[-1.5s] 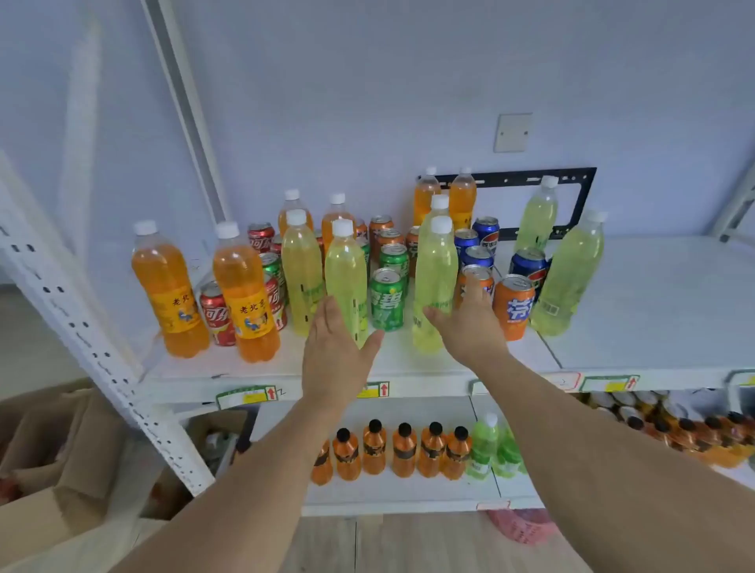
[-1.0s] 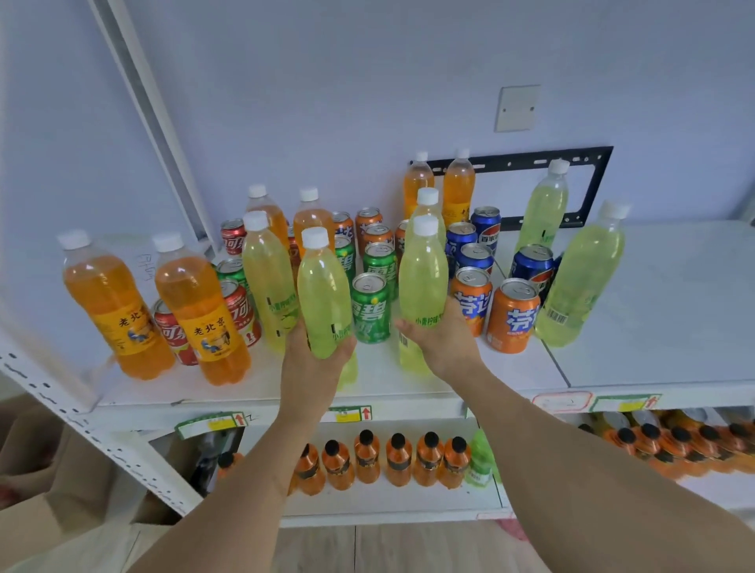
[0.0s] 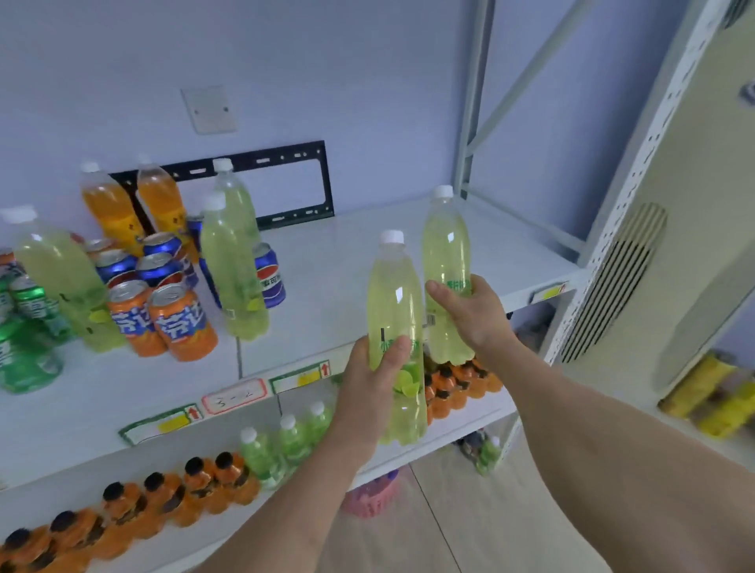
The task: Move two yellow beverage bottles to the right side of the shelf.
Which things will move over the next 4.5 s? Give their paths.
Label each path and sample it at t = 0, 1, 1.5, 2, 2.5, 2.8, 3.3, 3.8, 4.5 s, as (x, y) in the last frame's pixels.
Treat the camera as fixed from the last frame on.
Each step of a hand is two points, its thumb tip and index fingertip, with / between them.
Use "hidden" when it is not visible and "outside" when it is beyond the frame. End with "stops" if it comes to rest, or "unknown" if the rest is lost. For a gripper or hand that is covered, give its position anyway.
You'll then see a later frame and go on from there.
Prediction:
yellow drink bottle: (396, 337) (488, 207) (475, 202) (466, 189) stops
yellow drink bottle: (447, 274) (499, 177) stops
left hand: (408, 332)/(404, 327) (493, 201)/(483, 212) (492, 204)/(469, 210) (486, 202)/(461, 196) (467, 238)/(452, 240) (436, 317)/(427, 324) (170, 462)/(157, 482) outside outside
right hand: (426, 279)/(444, 281) (485, 190)/(489, 186) (487, 212)/(499, 204) (513, 238)/(514, 243) (511, 249)/(502, 248) (480, 286)/(464, 287) (238, 388)/(223, 388) outside outside

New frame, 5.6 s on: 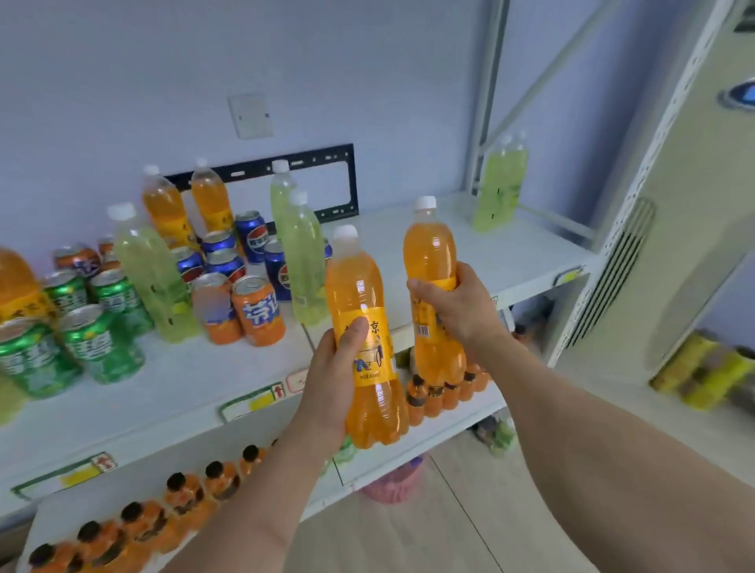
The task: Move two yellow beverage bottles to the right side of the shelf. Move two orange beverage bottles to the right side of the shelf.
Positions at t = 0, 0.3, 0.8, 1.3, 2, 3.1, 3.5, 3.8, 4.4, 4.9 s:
orange drink bottle: (362, 339) (419, 265) (423, 215) (415, 210) (409, 200) stops
orange drink bottle: (433, 293) (464, 237) (455, 194) (437, 193) stops
yellow drink bottle: (155, 275) (155, 275) (155, 275) (155, 275) (155, 275) (155, 275) (155, 275) (151, 269) (149, 268) (255, 239)
yellow drink bottle: (306, 260) (306, 260) (306, 260) (306, 260) (306, 260) (306, 260) (306, 260) (304, 258) (311, 260) (395, 257)
left hand: (365, 320)/(365, 319) (422, 248)/(418, 255) (446, 200)/(423, 213) (430, 204)/(413, 208) (427, 201)/(402, 197) (365, 327)/(361, 327) (272, 294)/(259, 294) (206, 263)/(129, 262) (180, 246)/(145, 248) (283, 192)/(248, 203)
right hand: (410, 276)/(434, 266) (443, 227)/(458, 221) (442, 192)/(451, 182) (428, 195)/(431, 184) (460, 242)/(458, 244) (406, 307)/(396, 303) (312, 266)/(333, 226) (286, 264)/(313, 235) (290, 273)/(315, 246) (374, 250)/(390, 240)

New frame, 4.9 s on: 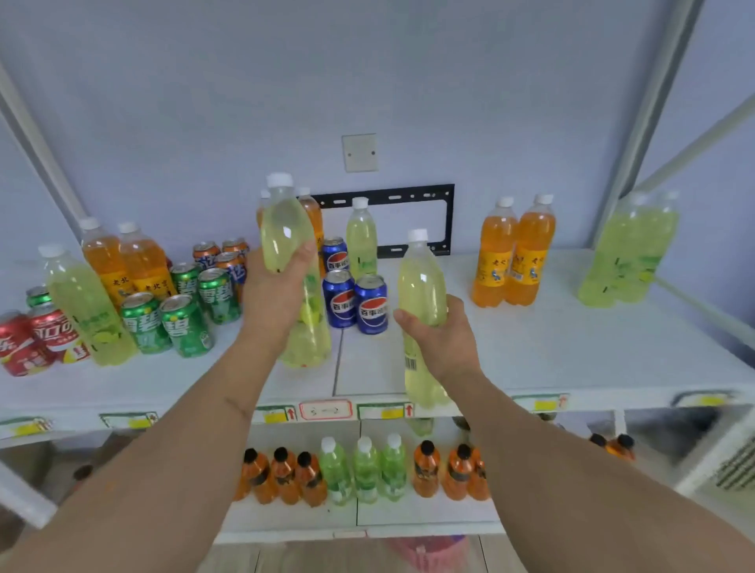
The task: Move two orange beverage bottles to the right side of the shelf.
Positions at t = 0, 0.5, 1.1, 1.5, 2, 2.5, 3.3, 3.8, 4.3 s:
yellow drink bottle: (294, 272) (494, 356) (604, 306) (610, 298) (628, 283) (639, 272) stops
yellow drink bottle: (423, 319) (635, 380) (715, 294) (695, 270) stops
left hand: (307, 238)/(286, 241) (533, 321)/(501, 324) (648, 265)/(607, 262) (656, 263)/(610, 259) (681, 268)/(626, 261) (679, 277)/(630, 258) (512, 332)/(490, 333) (274, 371)/(260, 370) (102, 309)/(89, 308)
right hand: (397, 307)/(429, 298) (599, 362)/(604, 368) (681, 297)/(698, 288) (667, 279)/(677, 265) (669, 307)/(686, 294) (719, 345)/(696, 341) (557, 340)/(540, 337) (324, 362)/(313, 363) (145, 279)/(161, 280)

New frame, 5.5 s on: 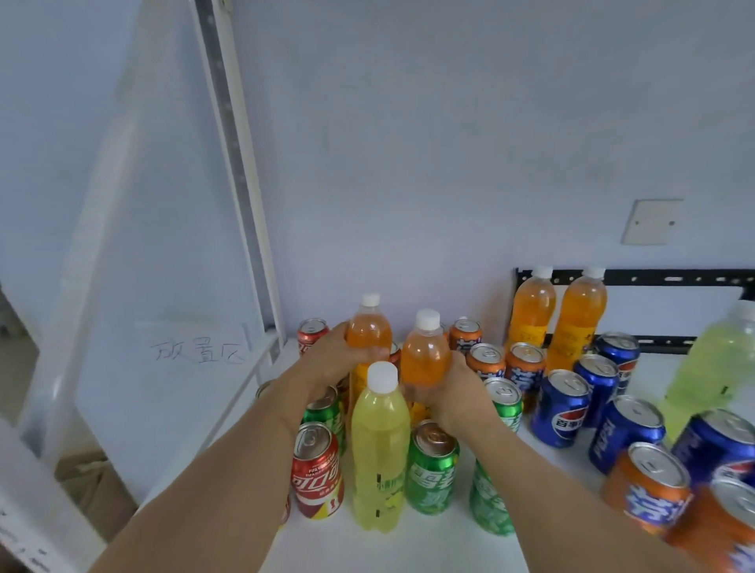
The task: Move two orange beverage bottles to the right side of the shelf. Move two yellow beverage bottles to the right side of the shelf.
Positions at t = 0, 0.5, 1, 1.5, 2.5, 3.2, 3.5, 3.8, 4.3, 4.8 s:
orange drink bottle: (368, 348) (394, 260) outside outside outside outside outside stops
orange drink bottle: (425, 364) (496, 329) outside outside outside outside stops
left hand: (399, 352)/(389, 336) (417, 233)/(402, 208) outside outside outside outside outside outside outside (703, 368)/(664, 363)
right hand: (397, 385)/(432, 365) (472, 314)/(507, 295) outside outside outside outside outside outside outside (702, 373)/(723, 351)

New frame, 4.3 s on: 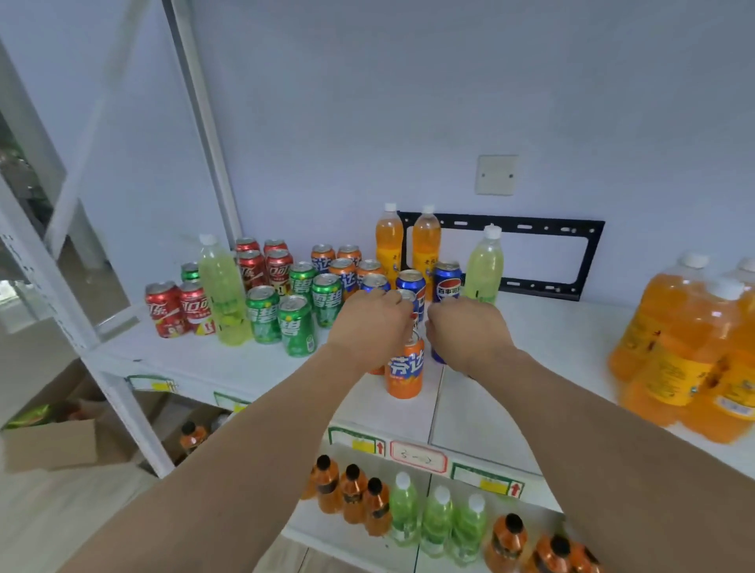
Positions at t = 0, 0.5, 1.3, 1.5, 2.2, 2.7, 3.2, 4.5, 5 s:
yellow drink bottle: (484, 269) (482, 280) (393, 225) (346, 231) (286, 306) (294, 368) (529, 555) outside outside
yellow drink bottle: (224, 292) (224, 292) (224, 292) (224, 292) (228, 286) (232, 341) (400, 519) outside outside
left hand: (409, 313)/(400, 307) (424, 263)/(415, 263) (343, 251)/(339, 252) (298, 265)/(300, 266) (240, 295)/(225, 287) (237, 344)/(232, 335) (402, 498)/(403, 481) outside outside
right hand: (438, 320)/(438, 321) (460, 279)/(505, 273) (374, 236)/(404, 212) (321, 238)/(356, 219) (262, 307)/(308, 290) (275, 355)/(319, 348) (552, 515)/(549, 504) outside outside

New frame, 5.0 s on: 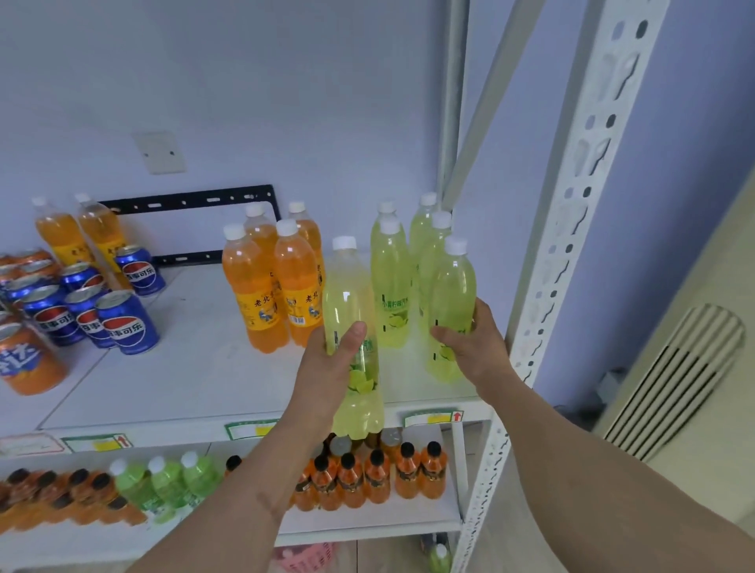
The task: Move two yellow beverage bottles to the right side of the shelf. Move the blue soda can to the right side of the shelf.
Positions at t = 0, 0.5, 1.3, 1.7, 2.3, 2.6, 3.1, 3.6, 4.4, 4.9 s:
yellow drink bottle: (352, 339) (373, 313) (395, 315) (395, 315) hidden hidden hidden hidden hidden hidden
blue Pepsi can: (92, 315) (92, 315) (92, 315) (92, 315) (92, 315) (91, 316) (106, 315) (133, 305) (148, 294) (154, 292)
blue Pepsi can: (127, 323) (127, 323) (127, 323) (127, 323) (127, 323) (126, 322) (142, 316) (193, 285) stops
left hand: (364, 316)/(349, 308) (396, 319)/(371, 303) (385, 354)/(360, 335) (193, 393)/(186, 389) (50, 331)/(50, 325) (65, 297)/(61, 301) (105, 297)/(93, 294) (133, 296)/(127, 287) (159, 295)/(153, 283) (164, 302)/(151, 291)
right hand: (431, 326)/(458, 299) (435, 382)/(466, 366) (407, 401)/(410, 398) (251, 410)/(257, 406) (106, 359)/(143, 322) (104, 339)/(156, 300) (117, 332)/(153, 300) (170, 295)/(206, 275) (194, 318)/(214, 303) (175, 325)/(187, 321)

